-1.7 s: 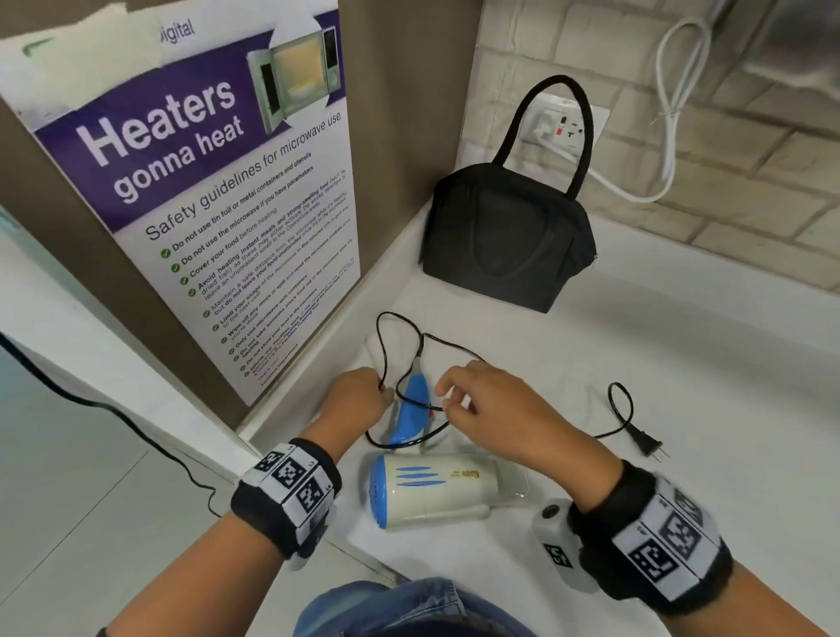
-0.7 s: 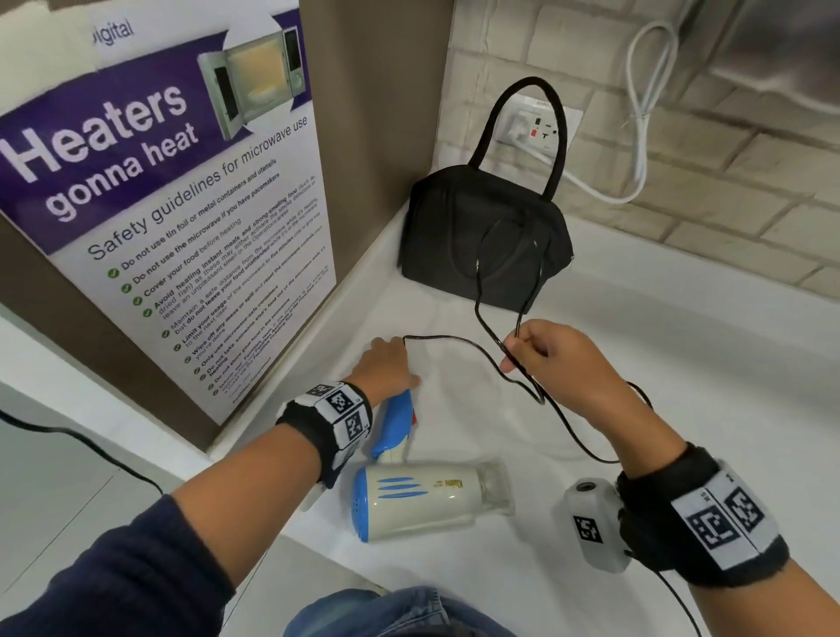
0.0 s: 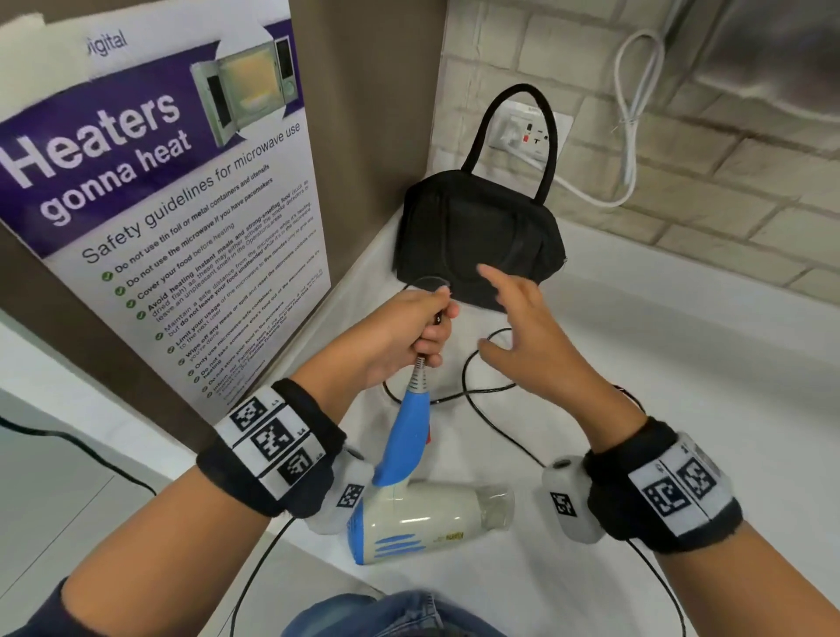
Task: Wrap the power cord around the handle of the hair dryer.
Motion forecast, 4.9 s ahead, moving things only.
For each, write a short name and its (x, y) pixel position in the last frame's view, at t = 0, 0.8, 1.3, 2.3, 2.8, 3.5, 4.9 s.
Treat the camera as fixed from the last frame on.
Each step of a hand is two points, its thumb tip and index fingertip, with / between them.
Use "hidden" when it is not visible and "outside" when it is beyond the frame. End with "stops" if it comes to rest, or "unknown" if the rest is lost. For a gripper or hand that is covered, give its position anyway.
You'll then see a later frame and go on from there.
white and blue hair dryer: (409, 510) (411, 456) (405, 455) (412, 455) (414, 456) (420, 476) (421, 481)
black power cord: (466, 390) (467, 366) (457, 374) (499, 306) (469, 342) (453, 318) (454, 312)
left hand: (451, 288)/(456, 315) (430, 292)/(445, 256) (408, 258)/(431, 251) (420, 270)/(449, 279) (426, 241)/(443, 235) (466, 267)/(506, 287) (471, 283)/(507, 282)
right hand: (481, 340)/(482, 267) (468, 376)/(450, 373) (463, 382)/(449, 385) (529, 307)/(520, 320) (493, 363)/(481, 373) (456, 244)/(459, 268) (471, 237)/(475, 256)

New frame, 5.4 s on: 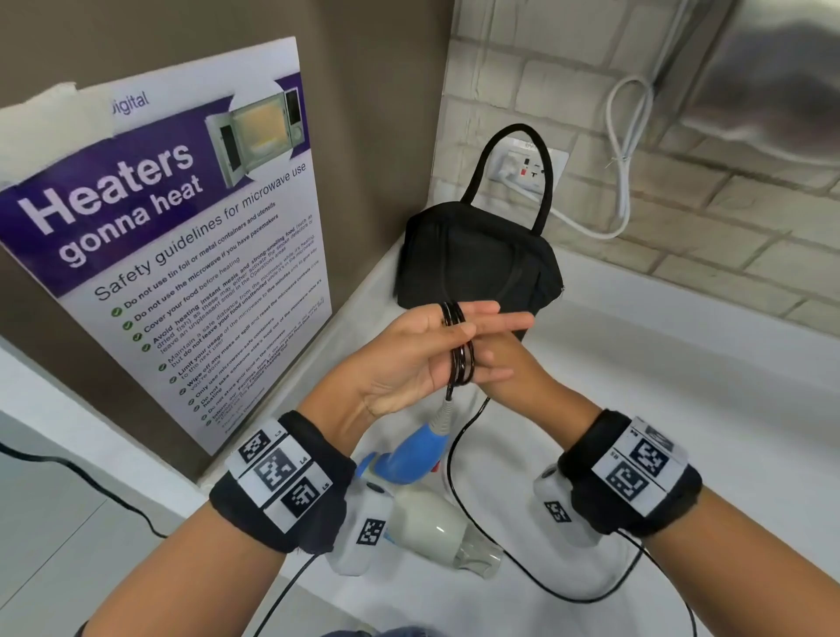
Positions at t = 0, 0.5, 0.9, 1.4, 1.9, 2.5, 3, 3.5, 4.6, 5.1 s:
white and blue hair dryer: (420, 515) (415, 498) (413, 510) (409, 515) (411, 510) (412, 500) (413, 508) (412, 521) (410, 498) (411, 510)
black power cord: (459, 352) (433, 330) (447, 335) (444, 350) (444, 353) (426, 335) (446, 356) (444, 360) (437, 338) (438, 363)
left hand: (478, 326)/(505, 313) (438, 294)/(453, 275) (468, 308)/(488, 300) (459, 338)/(495, 324) (462, 325)/(490, 313) (437, 298)/(454, 284) (463, 340)/(503, 328) (453, 353)/(498, 336) (454, 315)/(486, 313) (448, 333)/(491, 341)
right hand: (464, 363)/(450, 363) (459, 386)/(468, 400) (466, 303)/(469, 319) (454, 273)/(459, 285) (438, 364)/(423, 361) (469, 364)/(475, 387) (461, 254)/(469, 266) (438, 284)/(445, 312) (472, 308)/(469, 316) (441, 275)/(443, 299)

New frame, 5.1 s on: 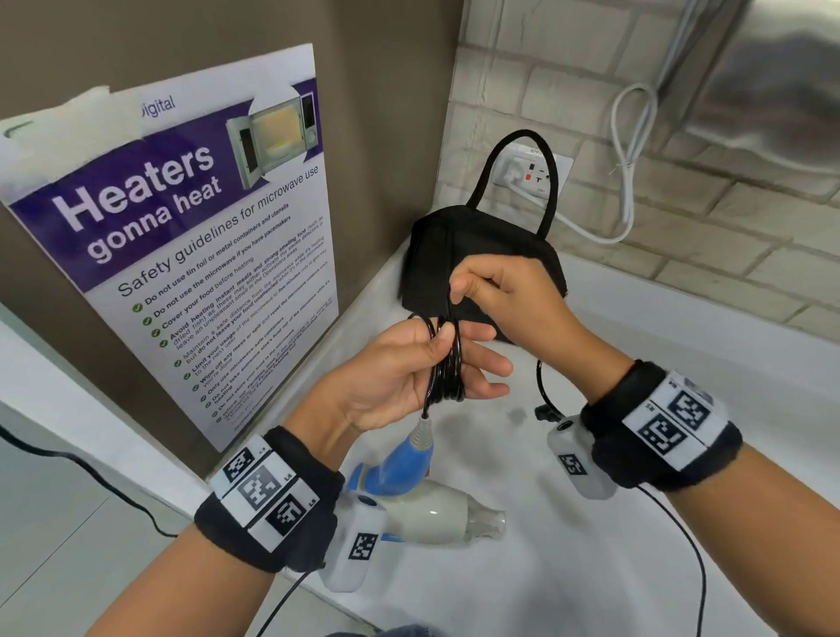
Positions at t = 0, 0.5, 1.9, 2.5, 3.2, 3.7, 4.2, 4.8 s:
black power cord: (446, 363) (448, 359) (449, 363) (465, 362) (469, 353) (470, 339) (470, 344) (478, 341)
left hand: (457, 333)/(500, 341) (463, 335)/(483, 328) (467, 329)/(500, 346) (469, 333)/(458, 351) (459, 307)/(462, 339) (454, 308)/(470, 335) (453, 316)/(458, 341) (453, 310)/(481, 322)
right hand: (449, 277)/(451, 300) (444, 369)/(429, 371) (474, 296)/(467, 312) (472, 317)/(432, 334) (494, 295)/(460, 339) (484, 297)/(471, 336) (525, 349)/(516, 368) (498, 323)/(480, 317)

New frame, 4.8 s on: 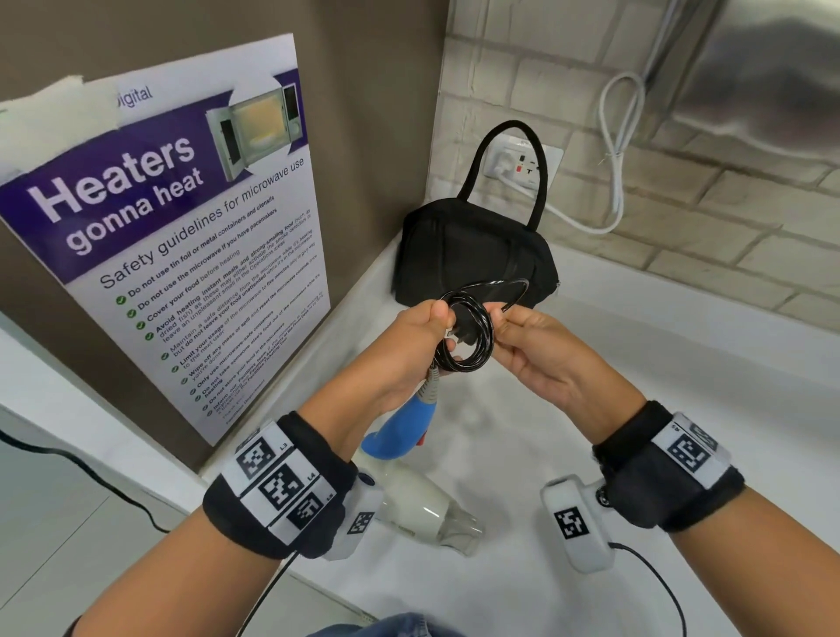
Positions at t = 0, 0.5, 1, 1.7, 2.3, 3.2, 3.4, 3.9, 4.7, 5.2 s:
white and blue hair dryer: (412, 498) (412, 502) (416, 494) (413, 496) (414, 501) (416, 509) (417, 509) (423, 509) (423, 511) (415, 508)
black power cord: (467, 331) (469, 330) (463, 314) (465, 325) (462, 332) (480, 334) (478, 335) (475, 330) (459, 332) (450, 336)
left hand: (442, 301)/(469, 311) (444, 295)/(466, 311) (438, 288)/(458, 303) (442, 294)/(474, 313) (436, 297)/(473, 314) (450, 305)/(479, 313) (443, 305)/(477, 326) (447, 308)/(477, 322) (474, 301)/(475, 307) (459, 298)/(467, 306)
right hand: (488, 314)/(470, 308) (468, 313)/(448, 313) (451, 326)/(451, 304) (505, 383)/(488, 374) (520, 366)/(515, 380) (490, 338)/(492, 335) (481, 358)/(475, 333) (471, 355)/(457, 336) (464, 377)/(451, 377) (483, 389)/(472, 393)

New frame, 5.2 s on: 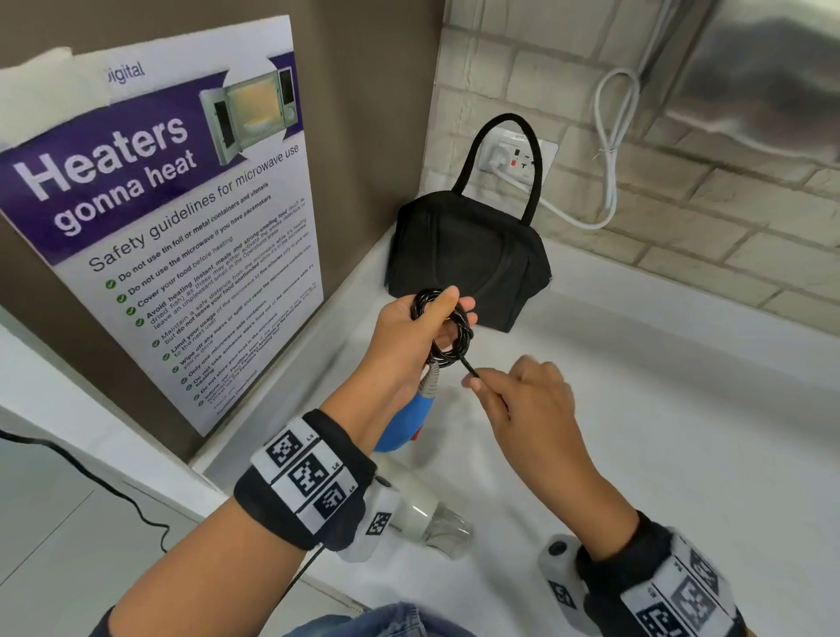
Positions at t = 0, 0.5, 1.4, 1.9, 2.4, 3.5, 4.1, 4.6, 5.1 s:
white and blue hair dryer: (408, 498) (407, 499) (401, 499) (399, 497) (404, 501) (388, 491) (464, 510) (520, 528) (518, 527)
black power cord: (445, 327) (451, 332) (459, 341) (482, 330) (489, 331) (510, 351) (545, 383) (565, 403) (561, 404)
left hand: (454, 289)/(461, 298) (463, 292)/(473, 300) (461, 299)/(469, 314) (446, 318)/(456, 308) (452, 318)/(462, 310) (418, 430)/(425, 402) (480, 457)/(471, 431) (524, 475)/(509, 450) (517, 470)/(502, 438)
right hand: (477, 380)/(466, 385) (457, 337)/(477, 334) (475, 338)/(455, 327) (490, 334)/(488, 322) (487, 332)/(481, 323) (512, 345)/(497, 344) (537, 384)/(534, 392) (555, 411)/(557, 428) (560, 414)/(567, 433)

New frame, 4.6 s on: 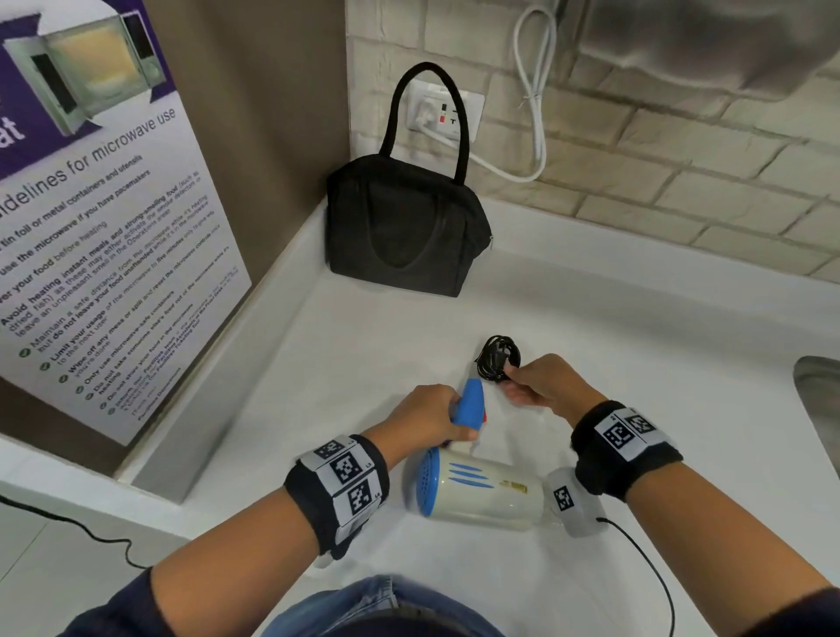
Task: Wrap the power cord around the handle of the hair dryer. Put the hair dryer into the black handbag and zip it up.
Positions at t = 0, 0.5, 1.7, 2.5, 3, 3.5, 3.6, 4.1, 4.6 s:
black power cord: (497, 359) (495, 360) (466, 345) stops
black handbag: (406, 226) (406, 226) (394, 259) (348, 369) (349, 364) (344, 358) (350, 323) (318, 352) (337, 353)
left hand: (477, 434)/(462, 412) (470, 430)/(456, 402) (339, 348)/(347, 337) (313, 319)/(302, 321) (314, 315)/(310, 326) (300, 289)/(293, 312) (300, 285)/(290, 307) (314, 293)/(296, 309) (272, 265)/(259, 274)
right hand: (505, 368)/(508, 385) (511, 370)/(519, 388) (465, 243)/(455, 236) (416, 277)/(401, 299) (408, 275)/(399, 274) (307, 331)/(304, 324) (285, 373)/(281, 375) (338, 431)/(309, 358) (420, 400)/(402, 407)

